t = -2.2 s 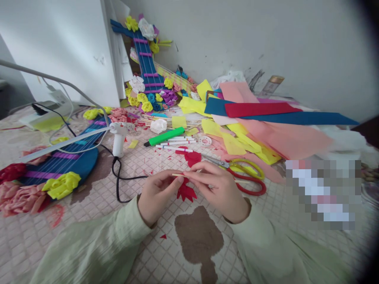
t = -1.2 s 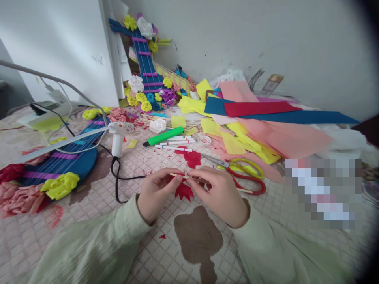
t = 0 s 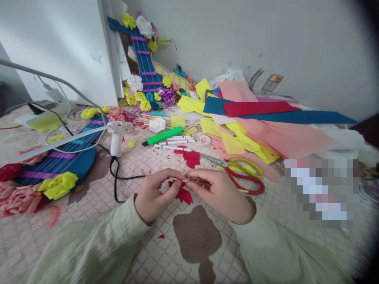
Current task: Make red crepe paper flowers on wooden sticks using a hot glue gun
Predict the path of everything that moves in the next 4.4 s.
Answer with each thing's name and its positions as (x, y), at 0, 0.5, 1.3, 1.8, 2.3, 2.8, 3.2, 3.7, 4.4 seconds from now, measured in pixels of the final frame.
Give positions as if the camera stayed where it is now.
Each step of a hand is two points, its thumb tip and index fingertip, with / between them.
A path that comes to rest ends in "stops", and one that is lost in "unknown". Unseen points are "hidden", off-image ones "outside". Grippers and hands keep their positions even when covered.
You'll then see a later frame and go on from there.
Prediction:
thin wooden stick: (195, 182) (196, 181) (200, 177) (193, 177) (194, 178) (193, 178) (188, 178) (194, 179) (196, 179)
left hand: (179, 182)/(185, 180) (186, 186)/(186, 177) (187, 185)/(188, 181) (184, 179)/(184, 176) (186, 182)/(186, 177) (185, 181)/(187, 177) (188, 182)/(188, 177) (186, 181)/(188, 178) (183, 184)/(186, 179)
right hand: (188, 183)/(183, 182) (191, 183)/(186, 183) (191, 182)/(197, 189) (194, 175)/(190, 183) (191, 178)/(186, 172) (192, 178)/(183, 175) (193, 179)/(183, 178) (191, 179)/(185, 177) (188, 180)/(185, 181)

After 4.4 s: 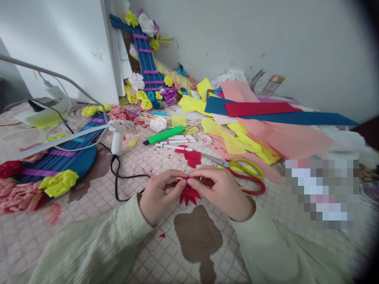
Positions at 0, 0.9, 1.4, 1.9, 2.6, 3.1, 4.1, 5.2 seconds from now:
right hand: (189, 180)/(187, 180) (189, 180)/(186, 183) (190, 178)/(188, 189) (190, 179)/(186, 182) (189, 180)/(186, 184) (189, 179)/(186, 183) (191, 179)/(185, 184) (190, 180)/(187, 187)

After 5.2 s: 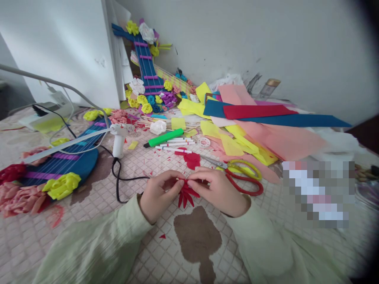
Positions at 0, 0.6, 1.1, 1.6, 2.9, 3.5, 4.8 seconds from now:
red crepe paper flower: (187, 192) (191, 184) (194, 177) (198, 166) stops
thin wooden stick: (198, 181) (205, 176) (210, 171) (217, 163) (217, 168) stops
white hot glue gun: (120, 135) (120, 135) (116, 133) (155, 194) (172, 208) stops
left hand: (183, 182)/(185, 181) (158, 183)/(163, 177) (128, 142)/(125, 145) (158, 188)/(157, 177) (164, 199)/(164, 199) (163, 200)/(165, 200) (167, 199)/(168, 195)
right hand: (190, 182)/(187, 188) (194, 175)/(194, 184) (199, 169)/(196, 177) (206, 161)/(201, 168) (204, 164)/(201, 173) (205, 164)/(203, 175) (206, 163)/(201, 170)

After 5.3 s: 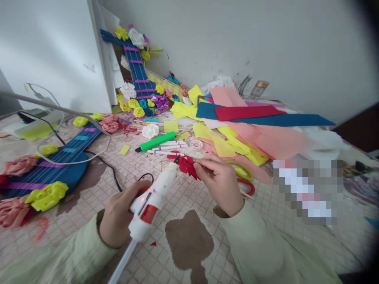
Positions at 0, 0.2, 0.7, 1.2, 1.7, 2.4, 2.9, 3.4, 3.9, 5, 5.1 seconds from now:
red crepe paper flower: (188, 166) (187, 167) (187, 169) (187, 173) (183, 183) (178, 186) (177, 186) (176, 186) (175, 186) stops
thin wooden stick: (207, 170) (209, 170) (207, 170) (207, 174) (202, 177) (197, 180) stops
white hot glue gun: (152, 202) (133, 175) (109, 142) stops
right hand: (198, 165)/(193, 168) (198, 164)/(194, 168) (197, 164)/(193, 169) (194, 168)/(189, 175) (188, 175)/(186, 185) (186, 179)/(181, 182) (184, 181)/(178, 182) (183, 183)/(180, 182) (180, 186)/(178, 183) (181, 184)/(181, 185) (183, 181)/(181, 183)

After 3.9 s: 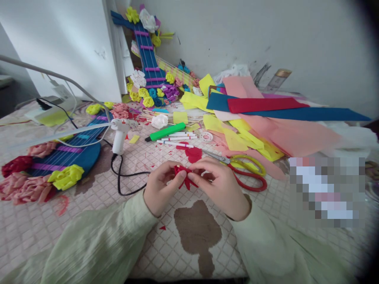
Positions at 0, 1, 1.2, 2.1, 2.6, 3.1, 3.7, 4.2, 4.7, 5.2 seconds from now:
red crepe paper flower: (185, 175) (185, 174) (184, 173) (180, 188) (180, 190) (181, 191) (180, 173) stops
thin wooden stick: (203, 174) (205, 173) (205, 172) (194, 182) (196, 184) (198, 186) (199, 174) (206, 176) stops
left hand: (186, 172)/(185, 173) (184, 174)/(184, 171) (187, 176)/(185, 169) (184, 196)/(188, 185) (183, 200)/(188, 182) (179, 199)/(186, 195) (185, 176)/(181, 166) (181, 171)/(178, 167) stops
right hand: (191, 175)/(188, 172) (191, 173)/(191, 174) (194, 170)/(191, 172) (196, 180)/(188, 182) (201, 180)/(193, 188) (204, 181)/(195, 194) (196, 172)/(186, 169) (196, 172)/(191, 168) stops

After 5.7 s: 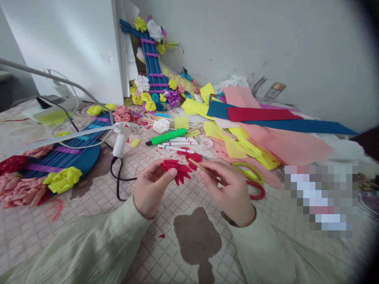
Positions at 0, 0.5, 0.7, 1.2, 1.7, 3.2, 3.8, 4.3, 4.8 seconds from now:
red crepe paper flower: (176, 170) (193, 186) (192, 185) (195, 189) (194, 190) (198, 201) (196, 195) (193, 195) (192, 190)
thin wooden stick: (208, 173) (209, 176) (213, 179) (221, 183) (218, 186) (209, 196) (212, 189) (209, 192) (209, 188)
left hand: (177, 171)/(172, 165) (192, 189)/(190, 176) (193, 190)/(189, 179) (193, 195)/(195, 183) (193, 197)/(190, 189) (201, 210)/(194, 202) (198, 198)/(190, 197) (196, 197)/(191, 197) (194, 194)/(192, 194)
right hand: (204, 173)/(199, 168) (198, 181)/(199, 178) (196, 185)/(196, 177) (200, 199)/(198, 182) (195, 197)/(197, 188) (192, 201)/(196, 201) (194, 192)/(197, 197) (194, 196)/(201, 201) (194, 192)/(200, 197)

